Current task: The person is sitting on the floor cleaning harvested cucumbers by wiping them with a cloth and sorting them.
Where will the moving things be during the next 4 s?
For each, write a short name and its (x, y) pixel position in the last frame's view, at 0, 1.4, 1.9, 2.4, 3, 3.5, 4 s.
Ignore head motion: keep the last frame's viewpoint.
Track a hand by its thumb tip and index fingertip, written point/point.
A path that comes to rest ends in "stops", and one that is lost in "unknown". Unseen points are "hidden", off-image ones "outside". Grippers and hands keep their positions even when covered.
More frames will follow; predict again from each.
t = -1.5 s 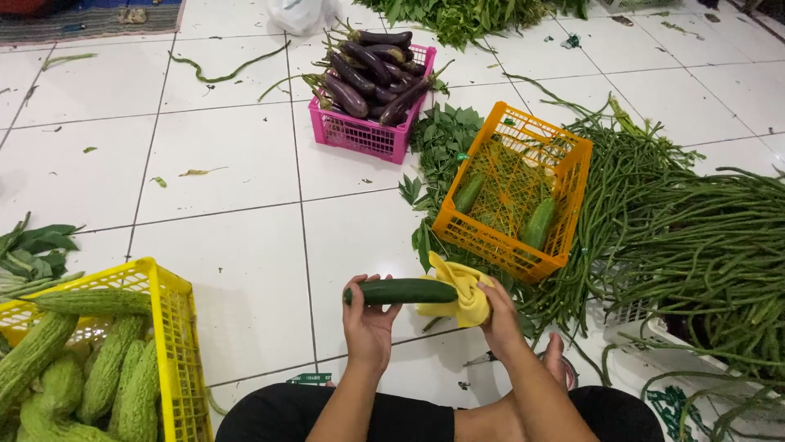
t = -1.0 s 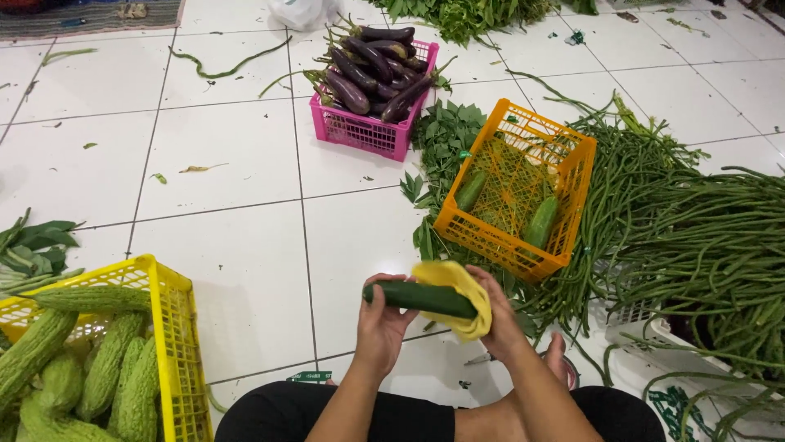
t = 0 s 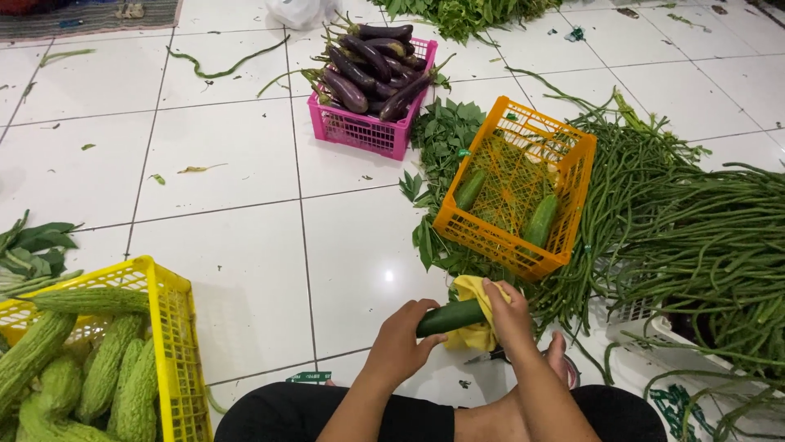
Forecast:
dark green slender cucumber: (453, 317) (448, 316) (451, 322) (427, 314) (461, 341) (438, 376) (478, 324)
yellow cloth: (473, 312) (471, 315) (471, 320) (462, 357) (475, 289) (466, 314) (443, 367)
left hand: (441, 340)/(438, 311) (452, 338)/(432, 320) (440, 348)/(433, 322) (420, 295)/(433, 296) (465, 373)/(458, 321) (427, 325)/(454, 348) (460, 370)/(460, 306)
right hand: (489, 284)/(484, 289) (481, 286)/(489, 284) (484, 289)/(477, 289) (453, 326)/(441, 327) (481, 307)/(516, 267) (441, 353)/(471, 308) (469, 335)/(461, 327)

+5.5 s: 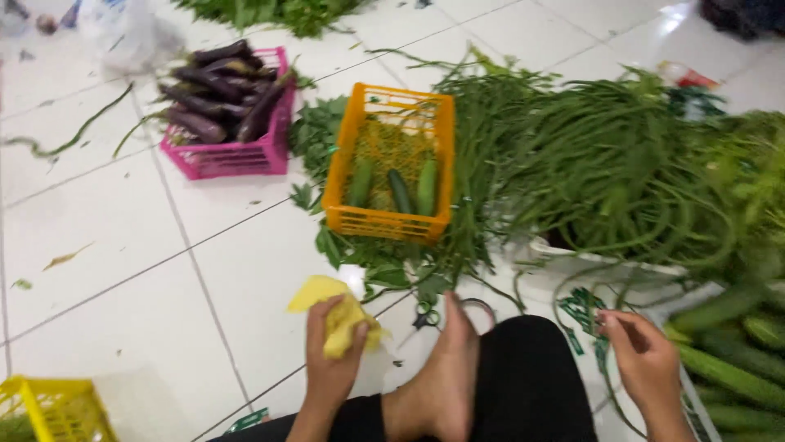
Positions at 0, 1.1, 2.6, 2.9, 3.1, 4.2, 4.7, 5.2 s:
yellow cloth: (334, 313) (399, 283) (401, 285) (401, 285) (401, 285) (329, 283) (385, 325) (357, 329)
plump green cucumber: hidden (727, 284) (613, 289) (401, 336) (309, 358) (329, 341) (353, 368) (362, 360)
left hand: (365, 328)/(343, 299) (461, 324)/(428, 314) (513, 323)/(501, 299) (414, 344)/(427, 319) (326, 353)/(327, 348) (350, 363)/(328, 338) (361, 394)/(347, 348) (358, 387)/(347, 374)
right hand: (611, 324)/(603, 317) (725, 357)/(729, 346) (606, 323)/(613, 288) (423, 394)/(409, 331) (376, 334)/(392, 339) (377, 330)/(361, 288) (380, 306)/(380, 295) (370, 307)/(376, 293)

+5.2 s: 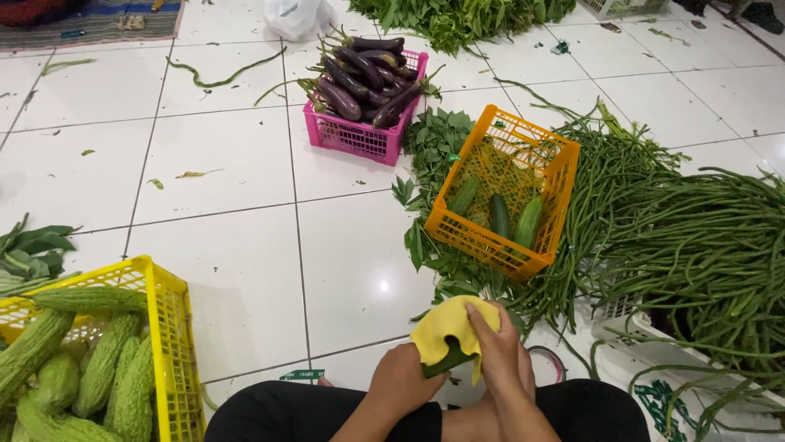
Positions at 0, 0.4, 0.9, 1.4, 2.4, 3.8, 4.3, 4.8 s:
yellow cloth: (454, 327) (445, 325) (448, 322) (428, 319) (485, 332) (496, 425) (442, 420) (495, 387)
plump green cucumber: (448, 356) (447, 357) (442, 353) (429, 356) (474, 402) outside outside outside
left hand: (443, 377)/(433, 362) (437, 384)/(427, 358) (437, 381)/(429, 352) (441, 381)/(441, 359) outside/(471, 375) outside outside outside
right hand: (472, 312)/(477, 303) (473, 312)/(477, 307) (473, 310)/(475, 303) (438, 337)/(452, 299) (518, 375)/(513, 337) (529, 421)/(530, 378) (473, 411)/(455, 389) (516, 392)/(504, 368)

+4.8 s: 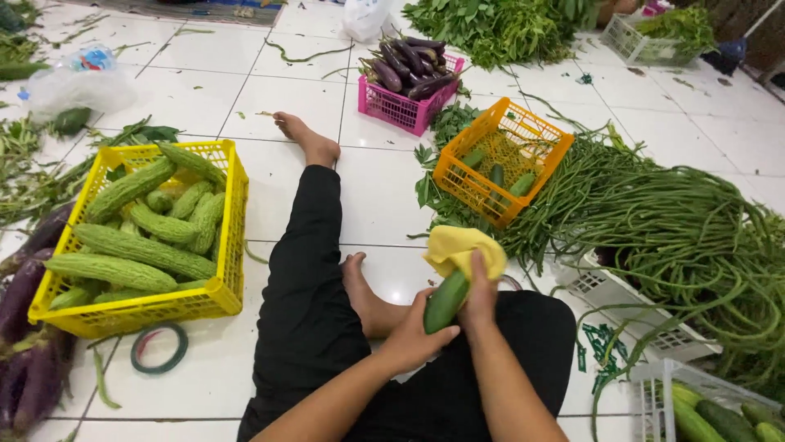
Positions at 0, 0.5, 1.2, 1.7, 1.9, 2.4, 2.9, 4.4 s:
yellow cloth: (465, 250) (461, 260) (413, 301) (432, 266) (426, 259) (422, 244) (422, 254) (429, 267)
plump green cucumber: (446, 301) (445, 306) (386, 277) (397, 277) (431, 296) (410, 291) (416, 285) (418, 296)
left hand: (450, 333)/(436, 291) (441, 342)/(435, 291) (405, 292)/(380, 262) (414, 295)/(385, 257) (433, 324)/(414, 274) (419, 311)/(409, 307) (424, 312)/(413, 302) (427, 322)/(416, 317)
right hand: (479, 256)/(476, 249) (504, 257)/(486, 245) (416, 270)/(409, 284) (460, 253)/(438, 255) (475, 259)/(446, 252) (433, 262)/(425, 240) (441, 263)/(445, 252) (429, 262)/(438, 254)

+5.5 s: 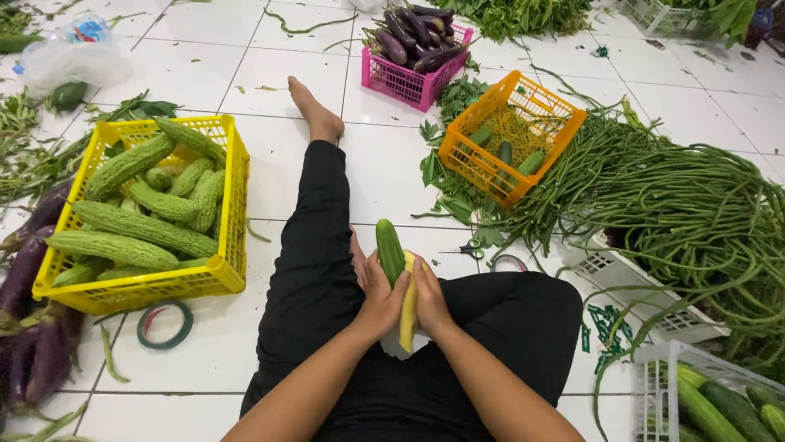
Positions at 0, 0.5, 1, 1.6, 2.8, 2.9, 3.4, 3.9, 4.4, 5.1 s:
yellow cloth: (408, 301) (424, 269) (448, 256) (441, 250) (423, 269) (425, 267) (426, 257) (432, 251) (438, 246) (456, 267)
plump green cucumber: (391, 255) (424, 260) (429, 290) (426, 281) (371, 260) (383, 265) (422, 284) (422, 282) (433, 274) (424, 259)
left hand: (407, 261)/(382, 235) (431, 285)/(394, 258) (440, 316)/(429, 317) (420, 307)/(418, 283) (378, 251)/(353, 237) (391, 259)/(374, 245) (434, 304)/(426, 285) (431, 312)/(418, 281) (434, 303)/(424, 271) (454, 286)/(441, 241)
right hand: (421, 260)/(402, 253) (428, 254)/(431, 246) (445, 242)/(458, 245) (462, 235)/(450, 230) (452, 234)/(442, 251) (456, 234)/(444, 249) (458, 236)/(445, 249) (456, 240)/(454, 235) (465, 234)/(464, 231) (472, 246)/(464, 244)

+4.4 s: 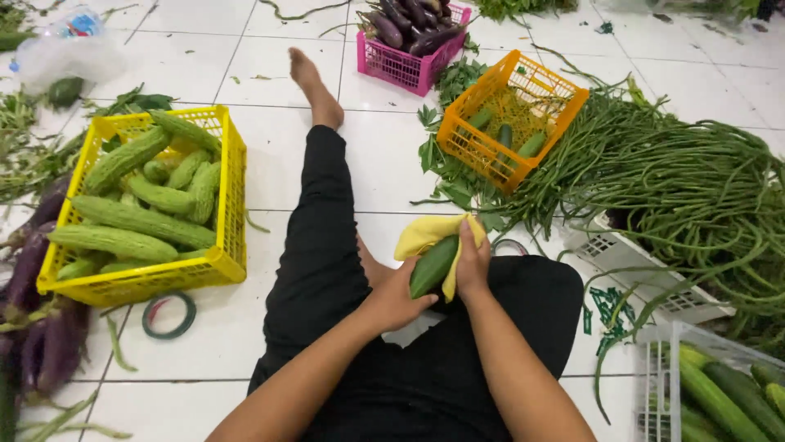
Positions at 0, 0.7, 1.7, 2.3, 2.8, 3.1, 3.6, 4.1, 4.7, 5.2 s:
yellow cloth: (439, 238) (456, 258) (421, 248) (409, 245) (417, 243) (472, 233) (403, 251) (409, 246) (451, 245) (427, 293)
plump green cucumber: (434, 265) (424, 250) (402, 221) (393, 233) (401, 244) (444, 278) (390, 237) (394, 243) (440, 271) (410, 265)
left hand: (434, 294)/(424, 263) (453, 276)/(440, 231) (398, 235)/(392, 215) (394, 241)/(387, 221) (400, 248)/(395, 229) (453, 302)/(443, 259) (372, 239)/(389, 228) (381, 236)/(394, 232) (440, 301)/(428, 260) (432, 277)/(398, 233)
right hand: (466, 226)/(465, 222) (472, 236)/(464, 235) (417, 269)/(427, 227) (407, 270)/(410, 230) (431, 274)/(429, 227) (500, 246)/(499, 216) (416, 285)/(410, 234) (405, 289)/(414, 233) (499, 237)/(472, 226) (440, 260)/(419, 259)

